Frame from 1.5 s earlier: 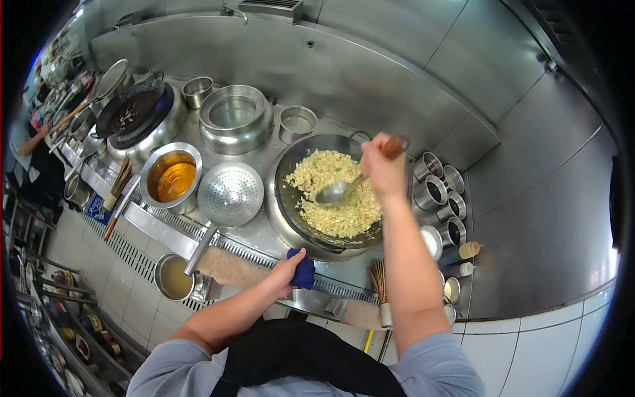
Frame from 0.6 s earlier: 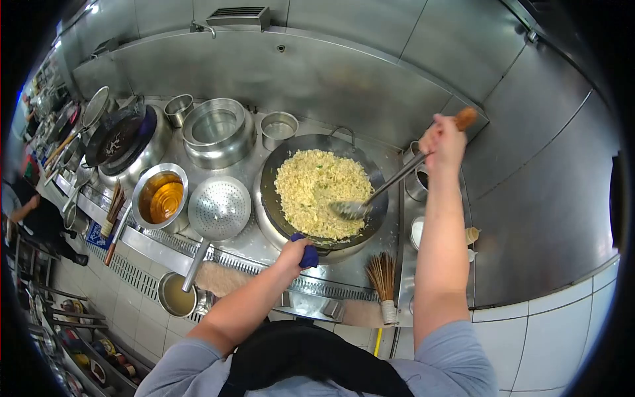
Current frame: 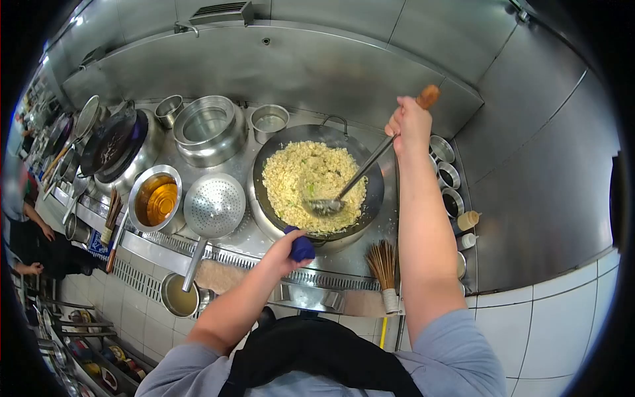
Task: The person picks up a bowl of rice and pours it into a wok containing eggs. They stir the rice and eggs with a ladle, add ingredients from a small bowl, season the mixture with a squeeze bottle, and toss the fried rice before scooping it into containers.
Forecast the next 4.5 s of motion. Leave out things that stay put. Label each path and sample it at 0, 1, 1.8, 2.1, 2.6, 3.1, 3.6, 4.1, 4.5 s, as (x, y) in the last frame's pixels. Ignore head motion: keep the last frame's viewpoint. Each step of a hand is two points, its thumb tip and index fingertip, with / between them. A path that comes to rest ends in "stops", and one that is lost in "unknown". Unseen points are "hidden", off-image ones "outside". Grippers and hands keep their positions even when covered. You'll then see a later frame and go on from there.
black wok: (319, 183) (302, 216) (304, 208) (309, 198) (304, 200) (302, 216) (308, 201) (308, 187) (307, 183)
steel ladle with wooden handle: (364, 169) (344, 175) (341, 171) (328, 191) (340, 165) (358, 145) (318, 224) (330, 234) (350, 229)
blue cloth: (301, 246) (281, 292) (280, 287) (288, 255) (281, 277) (277, 297) (278, 251) (301, 239) (303, 239)
egg fried rice: (315, 187) (308, 199) (308, 205) (300, 218) (307, 208) (314, 203) (312, 177) (302, 186) (300, 185)
left hand: (302, 231)/(304, 236) (284, 280)/(285, 276) (281, 276)/(283, 272) (289, 243)/(288, 244) (282, 264)/(282, 262) (280, 288)/(283, 281) (293, 259)/(298, 255) (298, 226)/(300, 229) (303, 224)/(304, 228)
right hand: (402, 102)/(407, 107) (354, 139)/(364, 152) (350, 132)/(357, 145) (330, 153)/(336, 164) (351, 119)/(358, 128) (384, 76)/(390, 88) (279, 296)/(279, 296) (267, 300)/(264, 270) (356, 291)/(365, 264)

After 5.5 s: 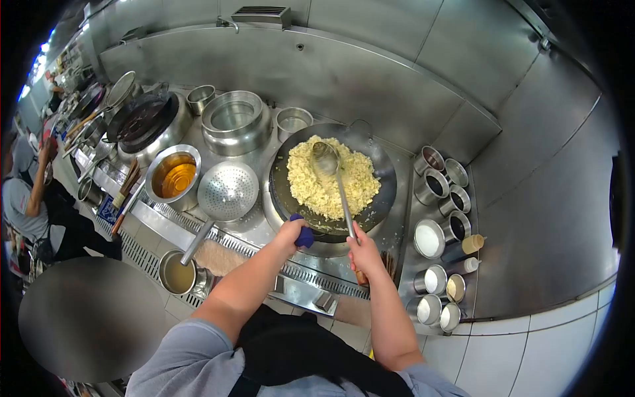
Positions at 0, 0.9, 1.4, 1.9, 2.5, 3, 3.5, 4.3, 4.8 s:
black wok: (335, 179) (326, 177) (316, 190) (323, 193) (326, 190) (326, 180) (326, 180) (328, 189) (321, 201)
steel ladle with wooden handle: (344, 203) (340, 208) (359, 264) (359, 238) (381, 221) (361, 219) (368, 202) (372, 250) (361, 241)
blue cloth: (303, 233) (306, 235) (299, 267) (298, 252) (302, 244) (263, 247) (296, 240) (305, 252) (292, 272)
egg fried rice: (331, 179) (315, 175) (312, 185) (323, 186) (322, 180) (317, 185) (317, 185) (320, 185) (324, 182)
left hand: (307, 222)/(305, 221) (310, 224)/(308, 225) (304, 248)/(305, 247) (300, 243)/(301, 243) (305, 232)/(305, 233) (252, 222)/(285, 238) (292, 216)/(304, 232) (307, 238)/(307, 238) (294, 265)/(296, 260)
right hand: (348, 240)/(353, 221) (338, 246)/(348, 224) (391, 332)/(397, 304) (381, 314)/(385, 285) (384, 309)/(395, 277) (361, 262)/(365, 243) (367, 249)/(375, 228) (396, 323)/(402, 297) (377, 312)/(380, 286)

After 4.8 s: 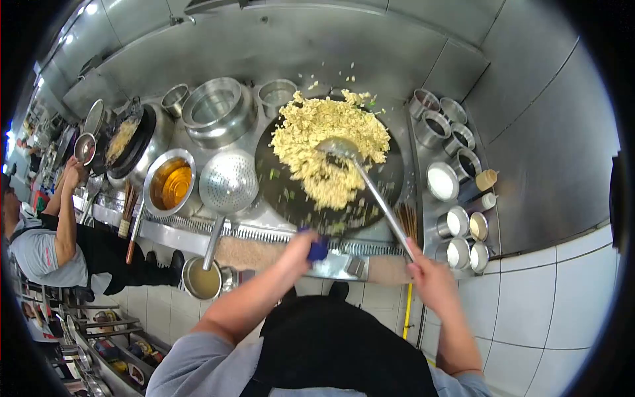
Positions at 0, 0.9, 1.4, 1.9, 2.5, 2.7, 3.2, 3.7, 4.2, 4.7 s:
black wok: (329, 167) (329, 145) (323, 143) (327, 141) (332, 140) (335, 143) (325, 177) (331, 165) (333, 160) (325, 156)
steel ladle with wooden handle: (380, 198) (410, 155) (348, 168) (370, 172) (388, 191) (399, 204) (374, 192) (371, 194) (374, 210) (415, 216)
blue cloth: (316, 247) (323, 207) (308, 220) (321, 208) (317, 209) (325, 208) (314, 266) (313, 248) (315, 227) (306, 229)
egg fried rice: (328, 147) (328, 153) (325, 151) (324, 145) (323, 147) (328, 145) (332, 133) (330, 149) (332, 157) (321, 161)
left hand: (317, 239)/(318, 234) (323, 195)/(322, 196) (309, 199)/(316, 211) (315, 184)/(323, 196) (318, 194)/(319, 201) (325, 196)/(324, 197) (318, 253)/(320, 242) (313, 239)/(313, 234) (317, 218)/(317, 218) (306, 211)/(309, 209)
right hand: (413, 268)/(411, 241) (431, 258)/(435, 224) (371, 215)/(371, 194) (387, 214)/(389, 196) (404, 254)/(409, 228) (421, 267)/(423, 242) (403, 252)/(402, 227) (408, 252)/(405, 228) (412, 265)/(405, 238) (430, 296)/(434, 261)

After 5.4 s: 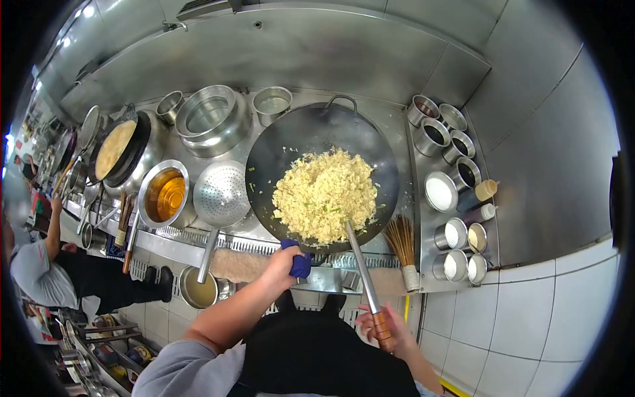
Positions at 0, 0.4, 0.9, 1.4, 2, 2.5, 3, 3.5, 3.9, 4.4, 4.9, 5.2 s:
black wok: (321, 178) (326, 181) (324, 178) (306, 219) outside outside outside outside outside outside outside outside
steel ladle with wooden handle: (358, 256) (350, 254) (345, 255) (381, 250) (263, 375) outside hidden outside outside outside outside outside
blue cloth: (299, 262) (295, 264) (290, 261) (304, 297) outside outside outside outside outside outside outside outside
egg fried rice: (325, 197) (327, 196) (325, 197) (312, 232) (242, 396) outside outside outside outside outside outside outside
left hand: (299, 250)/(300, 247) (298, 253)/(298, 250) (295, 249)/(296, 247) (302, 287)/(301, 282) outside outside outside outside outside outside outside outside
right hand: (381, 305)/(361, 304) (329, 292)/(321, 293) (358, 304)/(351, 303) (411, 295)/(404, 285) (323, 368)/(315, 368) outside unknown

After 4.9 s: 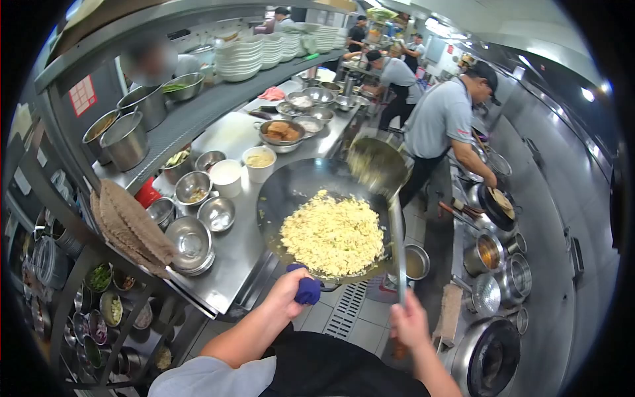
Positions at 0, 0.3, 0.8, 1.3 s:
black wok: (327, 220) (367, 207) (392, 223) (364, 284)
steel ladle with wooden handle: (398, 238) (425, 238) (429, 282) (406, 327)
blue cloth: (307, 288) (343, 281) (360, 308) (332, 335)
egg fried rice: (332, 235) (378, 205) (380, 233) (364, 300)
left hand: (310, 274)/(314, 269) (344, 264)/(342, 263) (366, 296)/(366, 284) (337, 324)/(336, 323)
right hand: (394, 307)/(400, 284) (412, 300)/(420, 280) (416, 317)/(417, 306) (421, 352)/(411, 348)

